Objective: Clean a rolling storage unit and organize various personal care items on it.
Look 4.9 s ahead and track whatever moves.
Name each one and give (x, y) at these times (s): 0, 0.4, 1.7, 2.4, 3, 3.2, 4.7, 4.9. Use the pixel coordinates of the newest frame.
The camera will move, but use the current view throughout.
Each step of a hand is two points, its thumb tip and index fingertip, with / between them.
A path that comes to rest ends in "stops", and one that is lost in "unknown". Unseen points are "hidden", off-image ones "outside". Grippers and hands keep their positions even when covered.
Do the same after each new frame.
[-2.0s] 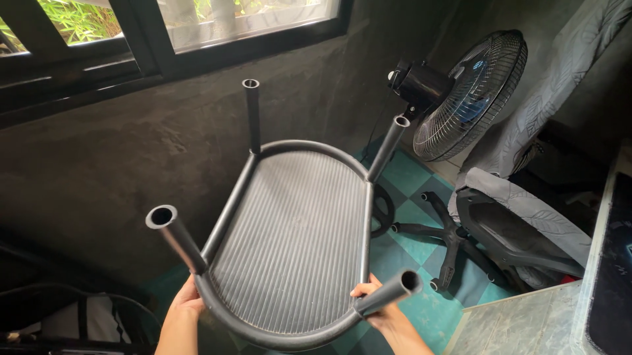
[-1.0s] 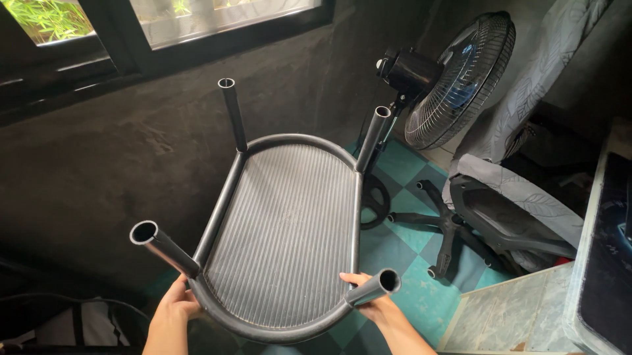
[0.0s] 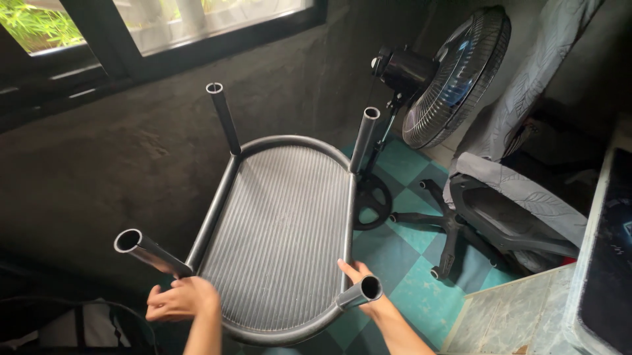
gray ribbed shelf tray with four posts: (276, 238) (291, 215) stops
left hand: (178, 284)/(163, 291) (291, 220)/(283, 208) (364, 179)/(360, 167) (346, 171)/(345, 154) (249, 166)/(236, 166) (249, 175)/(242, 172) (247, 169)/(256, 174) (241, 168)/(252, 172)
right hand: (344, 261)/(350, 262) (373, 238)/(376, 227) (355, 185)/(348, 184) (372, 182)/(375, 176) (297, 168)/(303, 158) (253, 160)/(258, 142) (238, 153)/(244, 148) (240, 155)/(245, 151)

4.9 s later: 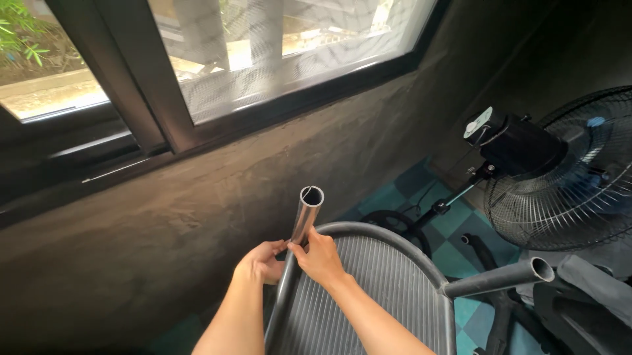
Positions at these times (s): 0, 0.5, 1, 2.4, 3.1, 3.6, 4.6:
white cleaning cloth: hidden hidden outside outside outside outside (355, 277)
left hand: (280, 237)/(292, 242) (280, 258)/(276, 254) (389, 225)/(392, 236) outside outside (438, 348)/(421, 323) (310, 255)/(277, 237)
right hand: (291, 244)/(297, 236) (311, 265)/(315, 226) (507, 314)/(512, 297) outside outside (501, 309)/(496, 307) (341, 284)/(340, 249)

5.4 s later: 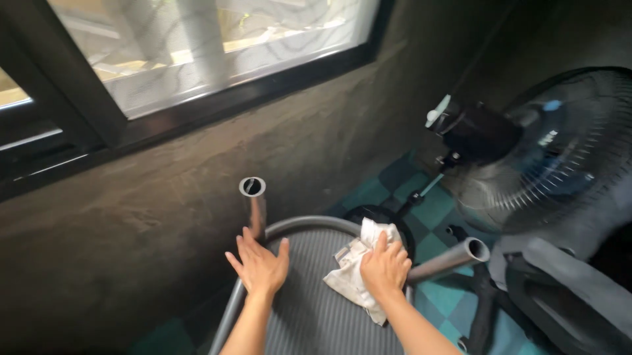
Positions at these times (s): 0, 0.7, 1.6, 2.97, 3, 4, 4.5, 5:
white cleaning cloth: (363, 268) (275, 298) (250, 341) outside outside outside outside (377, 276)
left hand: (287, 241)/(243, 228) (263, 239)/(247, 228) (187, 316)/(181, 319) outside outside outside outside (320, 350)/(301, 322)
right hand: (367, 245)/(383, 225) (269, 289)/(268, 257) (232, 338)/(257, 301) outside outside outside outside (375, 297)/(379, 267)

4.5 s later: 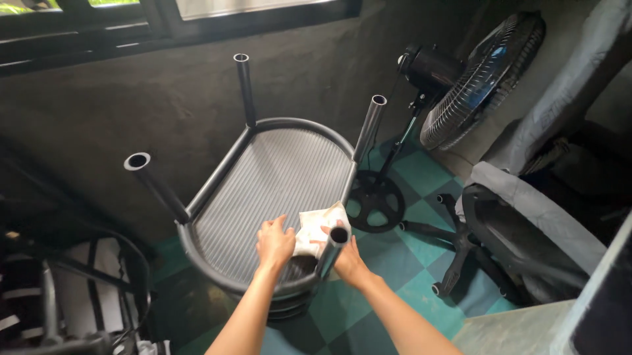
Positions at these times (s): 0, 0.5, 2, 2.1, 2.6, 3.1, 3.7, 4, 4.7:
white cleaning cloth: (321, 231) (339, 173) (282, 208) (306, 190) (316, 214) (272, 248) (238, 242) (261, 266) (276, 259)
left hand: (289, 231)/(284, 218) (288, 211)/(278, 194) (247, 194)/(246, 187) (243, 205)/(240, 197) (251, 227)/(251, 225) (223, 221)/(243, 227) (185, 256)/(191, 253) (207, 252)/(207, 250) (226, 196)/(225, 191)
right hand: (321, 250)/(313, 243) (335, 187)/(341, 169) (287, 236)/(271, 217) (302, 217)/(292, 193) (314, 210)/(315, 208) (250, 228)/(255, 223) (216, 244)/(226, 222) (251, 272)/(249, 257) (300, 232)/(294, 223)

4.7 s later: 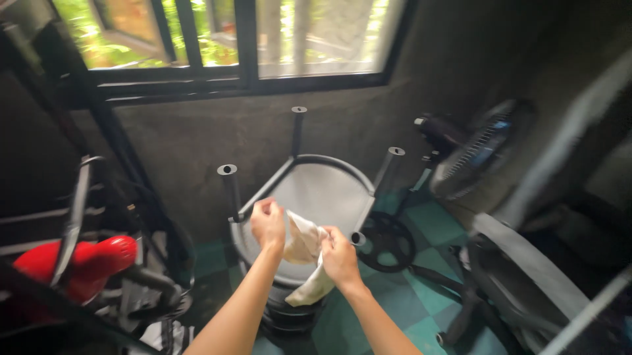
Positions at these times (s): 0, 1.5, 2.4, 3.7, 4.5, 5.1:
white cleaning cloth: (306, 254) outside hidden hidden hidden hidden
left hand: (274, 203)/(273, 200) (593, 282)/(586, 268) (478, 225)/(469, 225) (362, 230)/(357, 231) (106, 159)/(74, 181) outside
right hand: (326, 238)/(322, 231) outside (557, 235)/(544, 228) (478, 222)/(465, 215) (371, 174)/(353, 159) (117, 38)/(94, 21)

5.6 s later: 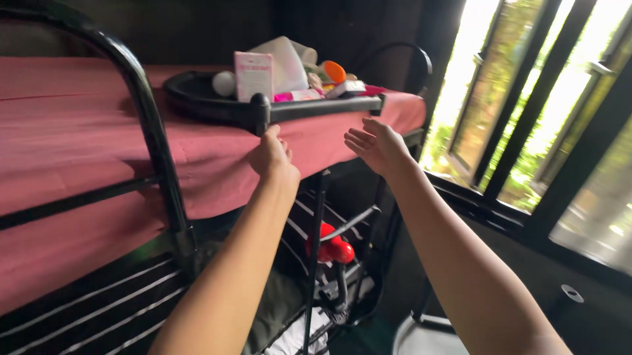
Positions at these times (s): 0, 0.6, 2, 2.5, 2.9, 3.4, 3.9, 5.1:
black tray filled with toiletries: (272, 99) (283, 98) (288, 97) (300, 105) (311, 105) (373, 145) (582, 269) hidden
left hand: (277, 124)/(273, 136) (243, 98)/(244, 103) (216, 97)/(209, 97) (223, 134)/(217, 134) (232, 164)/(229, 164) (210, 257)/(213, 253) (410, 220)/(405, 220) unknown
right hand: (367, 119)/(360, 121) (332, 101)/(328, 113) (330, 98)/(333, 101) (354, 102)/(354, 104) (392, 102)/(394, 101) (520, 149)/(509, 146) outside unknown

